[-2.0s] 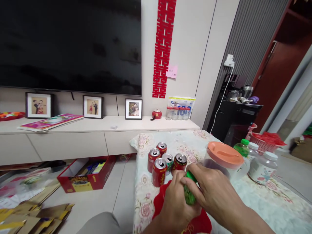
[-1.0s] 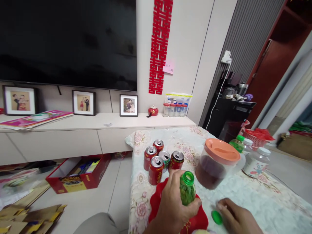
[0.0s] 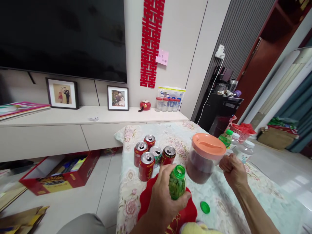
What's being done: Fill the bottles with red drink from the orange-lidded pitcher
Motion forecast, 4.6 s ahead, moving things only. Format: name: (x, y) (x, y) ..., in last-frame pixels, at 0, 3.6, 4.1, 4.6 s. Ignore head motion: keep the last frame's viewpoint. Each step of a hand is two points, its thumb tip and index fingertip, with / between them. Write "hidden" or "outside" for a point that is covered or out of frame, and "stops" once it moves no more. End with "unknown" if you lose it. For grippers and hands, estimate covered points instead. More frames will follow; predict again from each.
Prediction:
clear pitcher with orange lid: (205, 159) hidden hidden (202, 177)
left hand: (182, 191)/(176, 167) (178, 199)/(170, 172) stops

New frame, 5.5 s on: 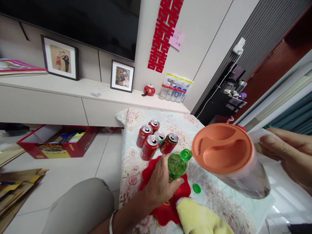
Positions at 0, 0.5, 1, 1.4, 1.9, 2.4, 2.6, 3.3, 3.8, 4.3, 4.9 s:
right hand: (257, 140)/(257, 147) (257, 140)/(259, 148) (257, 137)/(266, 154) (257, 137)/(256, 146) (254, 137)/(248, 141) (253, 136)/(254, 146) (256, 135)/(256, 148) (255, 135)/(258, 150) (255, 135)/(260, 150) (253, 136)/(258, 151) (255, 136)/(263, 153)

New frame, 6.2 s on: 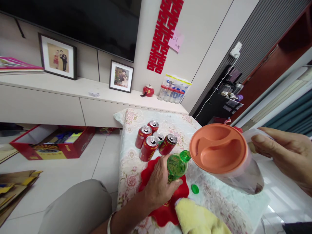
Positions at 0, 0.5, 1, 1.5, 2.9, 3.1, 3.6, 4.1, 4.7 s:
right hand: (250, 138)/(250, 148) (250, 138)/(251, 150) (251, 137)/(255, 151) (250, 135)/(248, 147) (247, 137)/(254, 151) (249, 137)/(256, 151) (248, 138)/(248, 148) stops

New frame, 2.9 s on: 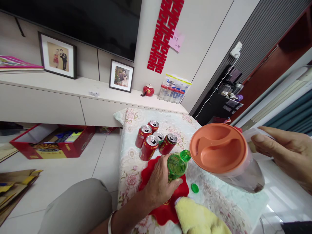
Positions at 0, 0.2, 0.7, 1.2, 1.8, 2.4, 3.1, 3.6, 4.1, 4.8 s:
right hand: (247, 137)/(254, 151) (249, 137)/(256, 151) (248, 137)/(248, 147) (250, 136)/(251, 149) (251, 135)/(250, 147) (250, 135)/(249, 148) (251, 137)/(252, 149) (249, 135)/(248, 146) stops

